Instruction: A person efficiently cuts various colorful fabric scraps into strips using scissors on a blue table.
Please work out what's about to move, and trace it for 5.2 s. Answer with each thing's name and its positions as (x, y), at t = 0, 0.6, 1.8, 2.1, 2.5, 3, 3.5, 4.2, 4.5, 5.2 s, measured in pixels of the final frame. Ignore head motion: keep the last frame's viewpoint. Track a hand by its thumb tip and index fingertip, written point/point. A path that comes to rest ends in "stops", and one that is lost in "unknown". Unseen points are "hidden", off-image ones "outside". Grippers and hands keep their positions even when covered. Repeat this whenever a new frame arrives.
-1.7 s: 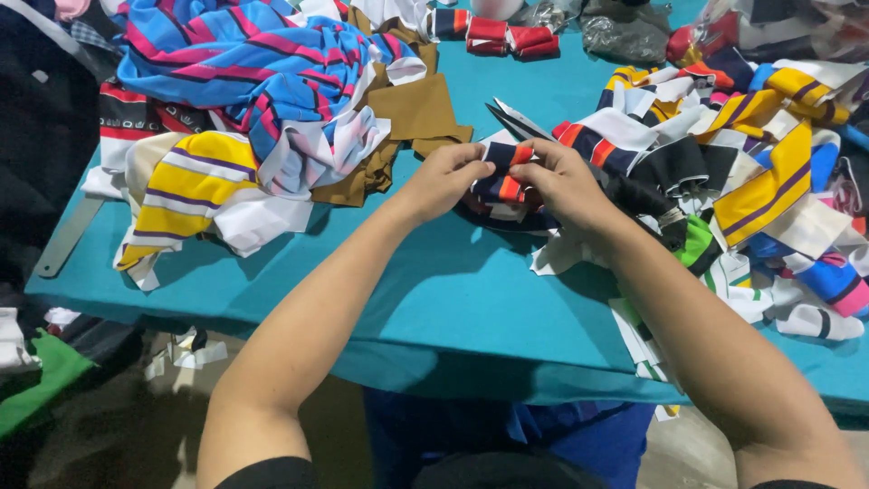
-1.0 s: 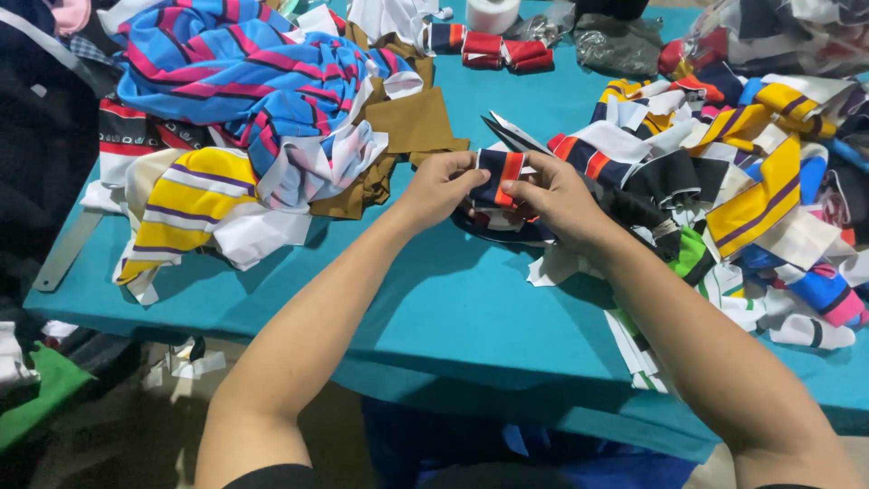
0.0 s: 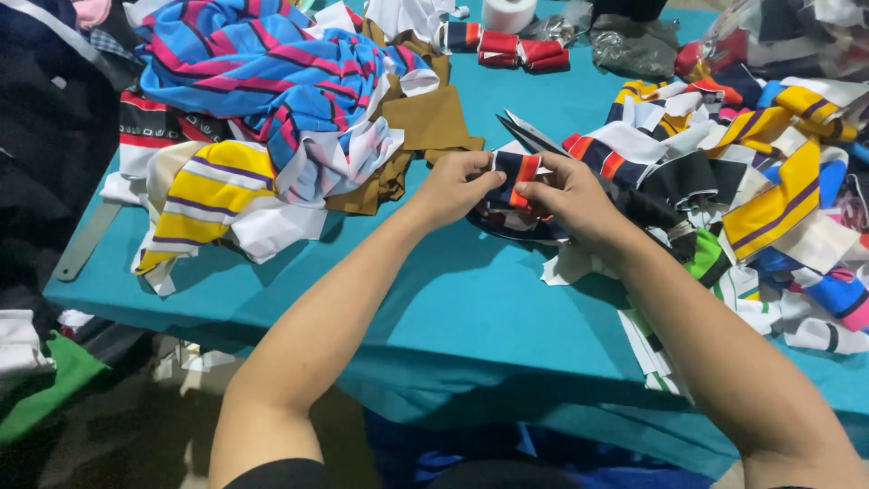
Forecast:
navy and orange striped fabric strip: (513, 190) (514, 191) (515, 191) (512, 190) (515, 185) (516, 192) (518, 197) (515, 195) (515, 202) (540, 196)
left hand: (502, 168)/(490, 189) (505, 173)/(488, 192) (503, 170)/(482, 191) (499, 172)/(479, 192) (507, 172)/(488, 191) (497, 160)/(509, 162) (507, 184)/(511, 171) (504, 180)/(509, 168) (510, 187)/(507, 171) (563, 146)/(567, 131)
right hand: (513, 185)/(511, 177) (516, 187)/(511, 179) (511, 192)/(507, 184) (506, 192)/(503, 185) (515, 184)/(510, 169) (535, 181)/(509, 168) (533, 181)/(505, 171) (525, 187)/(516, 171) (533, 189)/(515, 173) (586, 130)/(603, 118)

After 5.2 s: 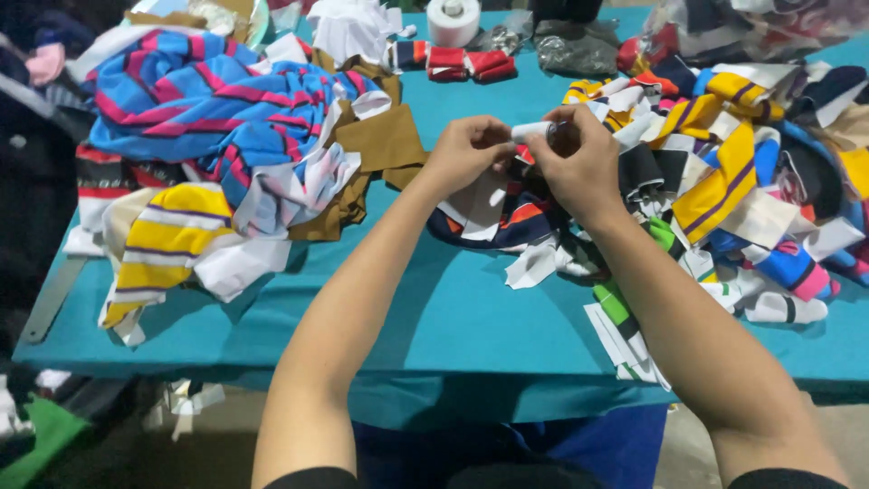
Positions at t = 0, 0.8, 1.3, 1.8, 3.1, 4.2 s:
navy and orange striped fabric strip: (492, 204) (479, 188) (479, 188) (518, 208) (522, 190) (493, 164)
large black scissors: (577, 242) (577, 242) (577, 242) (577, 242) (607, 111) (588, 155)
left hand: (514, 152)/(516, 137) (651, 169)/(651, 148) (644, 162)/(647, 143) (501, 194)/(504, 179) (483, 187)/(475, 162) (446, 153)/(483, 134)

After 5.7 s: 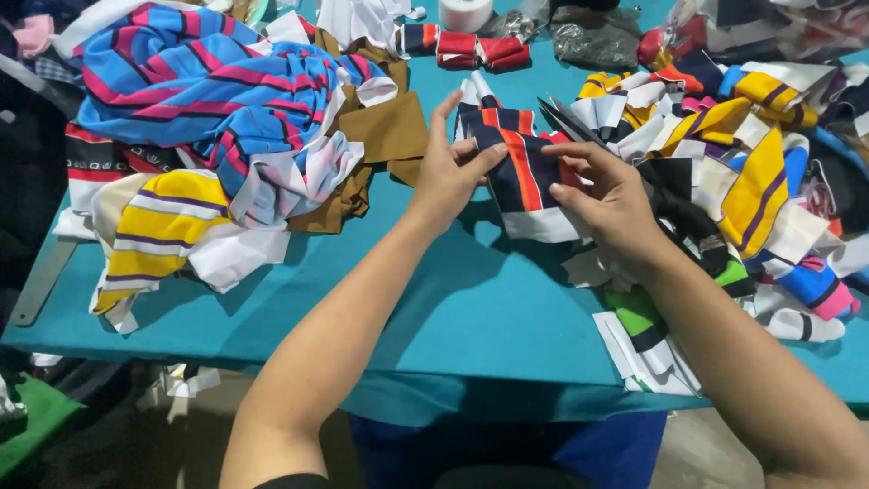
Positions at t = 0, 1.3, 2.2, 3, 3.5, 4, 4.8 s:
navy and orange striped fabric strip: (520, 170) (514, 159) (512, 159) (531, 155) (522, 157) (517, 153) (513, 148)
left hand: (511, 149)/(467, 97) (505, 187)/(524, 171) (504, 187)/(525, 172) (521, 178)/(530, 102) (517, 193)/(541, 146) (521, 194)/(541, 158) (526, 200)/(544, 171)
right hand: (547, 192)/(543, 150) (539, 206)/(533, 166) (540, 206)/(529, 174) (571, 180)/(579, 118) (566, 181)/(562, 132) (566, 183)/(556, 144) (559, 193)/(546, 156)

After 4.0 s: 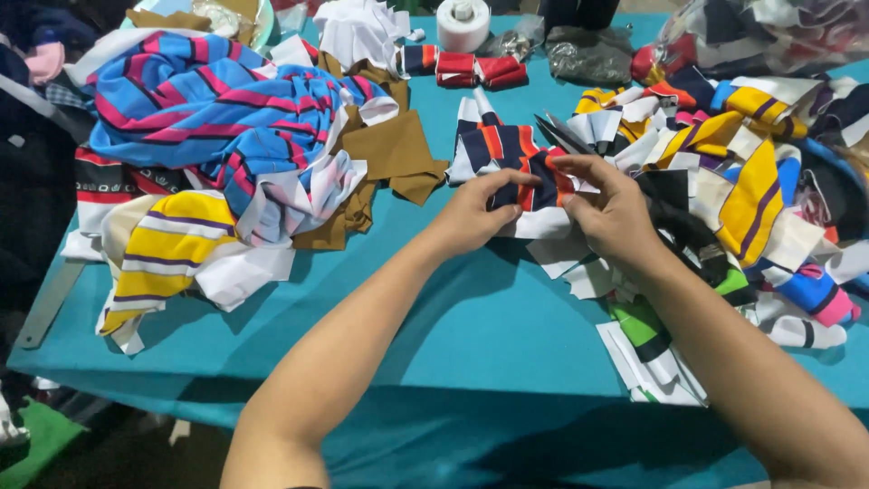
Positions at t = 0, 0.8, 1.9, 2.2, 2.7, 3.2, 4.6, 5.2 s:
navy and orange striped fabric strip: (516, 163) (512, 158) (517, 166) (509, 159) (515, 160) (511, 157) (506, 155) (498, 152)
large black scissors: (570, 140) (570, 140) (570, 140) (570, 140) (570, 140) (616, 176) (620, 134) (585, 123)
left hand: (521, 203)/(540, 167) (525, 209)/(543, 179) (514, 196)/(537, 155) (512, 201)/(546, 178) (516, 198)/(546, 192) (521, 192)/(544, 185) (509, 192)/(544, 191) (508, 194)/(538, 196)
right hand: (565, 191)/(553, 153) (558, 201)/(544, 165) (563, 189)/(556, 157) (563, 226)/(550, 182) (643, 198)/(630, 140) (631, 246)/(642, 208) (621, 215)/(646, 143) (568, 186)/(567, 155)

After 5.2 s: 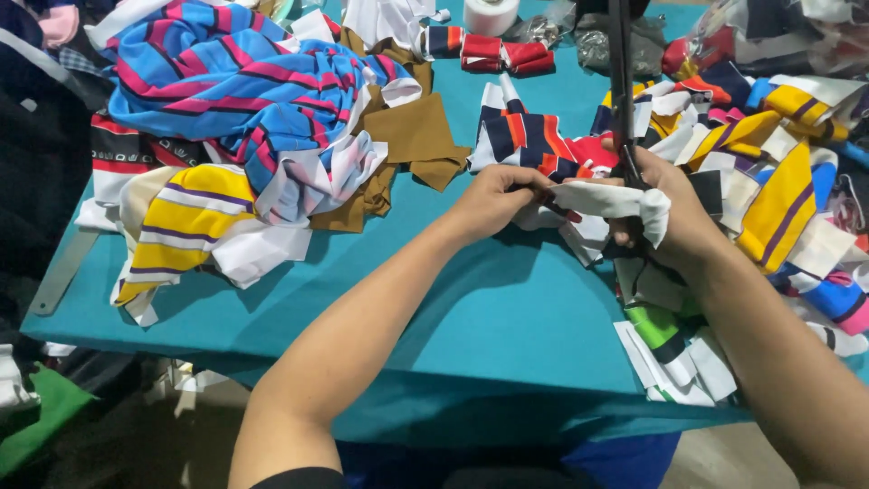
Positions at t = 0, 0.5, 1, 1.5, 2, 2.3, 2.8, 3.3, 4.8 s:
navy and orange striped fabric strip: (525, 147) (529, 145) (528, 145) (527, 144) (526, 146) (523, 147) (543, 153) (543, 156) (516, 130)
large black scissors: (625, 122) (647, 123) (600, 145) (605, 133) (603, 135) (612, 134) (635, 132) (619, 131) (619, 128)
left hand: (533, 191)/(563, 194) (530, 174)/(555, 166) (520, 176)/(547, 147) (518, 181)/(550, 154) (516, 175)/(548, 160) (540, 174)/(562, 129) (541, 174)/(549, 137) (521, 108)/(532, 89) (528, 155)/(540, 142)
right hand: (597, 185)/(596, 154) (599, 199)/(622, 151) (588, 219)/(596, 169) (598, 215)/(596, 169) (592, 226)/(601, 161) (589, 190)/(605, 152) (597, 189)/(633, 138) (583, 202)/(622, 141) (600, 178)/(610, 134)

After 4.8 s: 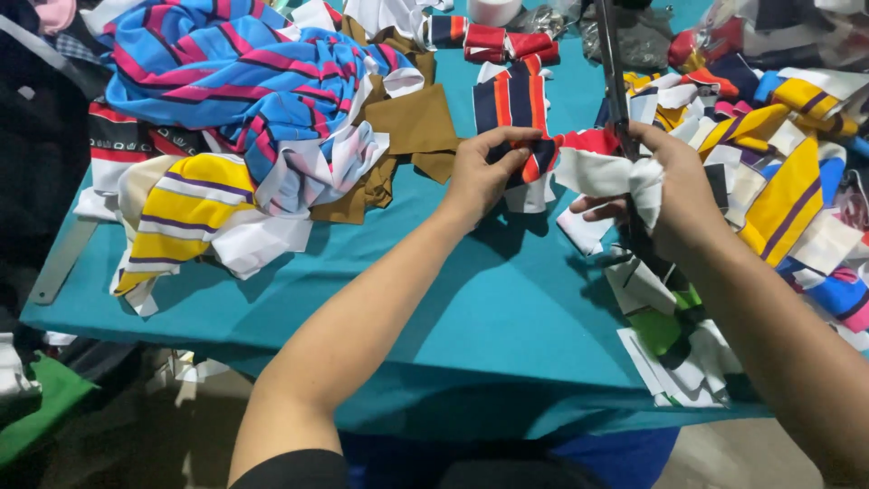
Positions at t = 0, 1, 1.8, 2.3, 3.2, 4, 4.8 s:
navy and orange striped fabric strip: (516, 122) (515, 125) (523, 99) (515, 107) (470, 83) (491, 98) (495, 98)
large black scissors: (621, 120) (655, 117) (625, 139) (592, 155) (555, 193) (544, 200) (539, 203)
left hand: (528, 148)/(541, 134) (535, 160)/(541, 128) (513, 112)/(510, 77) (495, 129)/(524, 111) (461, 90)/(442, 52) (497, 119)/(482, 67) (493, 119)/(478, 65)
right hand: (601, 170)/(611, 126) (607, 187)/(658, 104) (598, 205)/(579, 180) (596, 202)/(584, 187) (598, 207)/(557, 223) (567, 219)/(538, 238) (563, 268)/(535, 239)

